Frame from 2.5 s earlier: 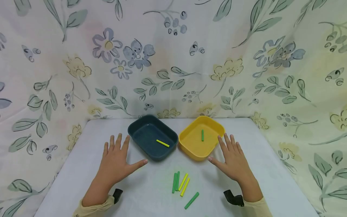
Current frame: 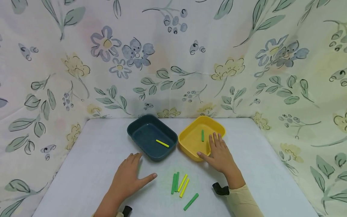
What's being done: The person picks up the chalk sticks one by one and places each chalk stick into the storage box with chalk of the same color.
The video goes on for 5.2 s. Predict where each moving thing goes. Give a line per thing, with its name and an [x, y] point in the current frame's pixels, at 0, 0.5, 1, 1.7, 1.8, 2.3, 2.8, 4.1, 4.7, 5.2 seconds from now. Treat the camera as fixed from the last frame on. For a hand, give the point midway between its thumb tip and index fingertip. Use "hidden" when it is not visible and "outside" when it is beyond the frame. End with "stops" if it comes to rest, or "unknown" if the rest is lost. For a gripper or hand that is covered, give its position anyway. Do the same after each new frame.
green chalk stick: [173, 184] [173, 184] [173, 184] [173, 184] [173, 184] [173, 184] [173, 184] [174, 185] [175, 180] [177, 176]
left hand: [148, 165] [154, 169] [161, 173] [169, 179] [169, 180] [171, 182] [173, 183] [175, 187] [176, 182] [178, 177]

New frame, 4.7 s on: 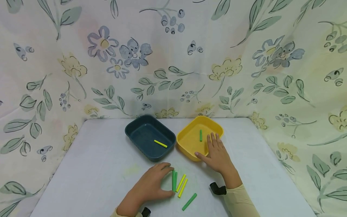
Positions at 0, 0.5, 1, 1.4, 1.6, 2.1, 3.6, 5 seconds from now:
green chalk stick: [173, 180] [176, 176] [177, 172] [179, 169] [181, 168] [185, 164] [186, 147] [187, 145]
left hand: [175, 182] [177, 177] [178, 173] [180, 171] [182, 170] [186, 165] [185, 148] [187, 145]

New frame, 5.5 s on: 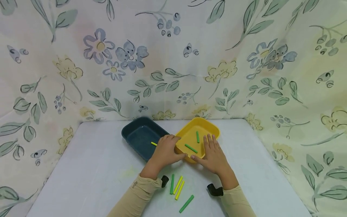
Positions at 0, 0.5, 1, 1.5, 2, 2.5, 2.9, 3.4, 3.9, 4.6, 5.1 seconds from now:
green chalk stick: [172, 184] [172, 184] [172, 184] [172, 184] [172, 184] [172, 184] [172, 184] [172, 184] [172, 184] [172, 183] [176, 175]
left hand: [183, 147] [182, 152] [183, 161] [182, 167] [179, 173] [177, 176] [176, 179] [174, 182] [172, 186] [173, 185] [177, 177]

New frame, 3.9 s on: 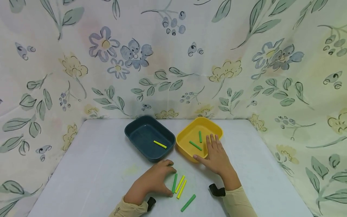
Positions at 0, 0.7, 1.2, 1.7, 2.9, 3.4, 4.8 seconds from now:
green chalk stick: [175, 183] [175, 182] [179, 174] [183, 170] [186, 157] [186, 153] [189, 145]
left hand: [175, 185] [175, 184] [179, 176] [183, 171] [187, 158] [186, 155] [189, 146]

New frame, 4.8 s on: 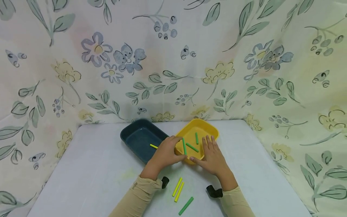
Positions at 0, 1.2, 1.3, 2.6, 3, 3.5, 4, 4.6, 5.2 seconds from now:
left hand: [184, 148] [185, 148] [185, 148] [184, 155] [185, 168] [188, 188] [191, 199] [189, 207] [189, 208]

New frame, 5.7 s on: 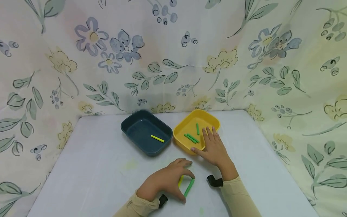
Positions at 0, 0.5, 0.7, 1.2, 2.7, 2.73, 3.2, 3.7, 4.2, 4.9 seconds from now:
green chalk stick: [189, 188] [187, 157] [186, 154] [184, 145] [183, 143] [183, 143] [187, 139] stops
left hand: [191, 191] [189, 160] [188, 155] [185, 146] [184, 138] [184, 138] [178, 139] [170, 137] [160, 135] [151, 134]

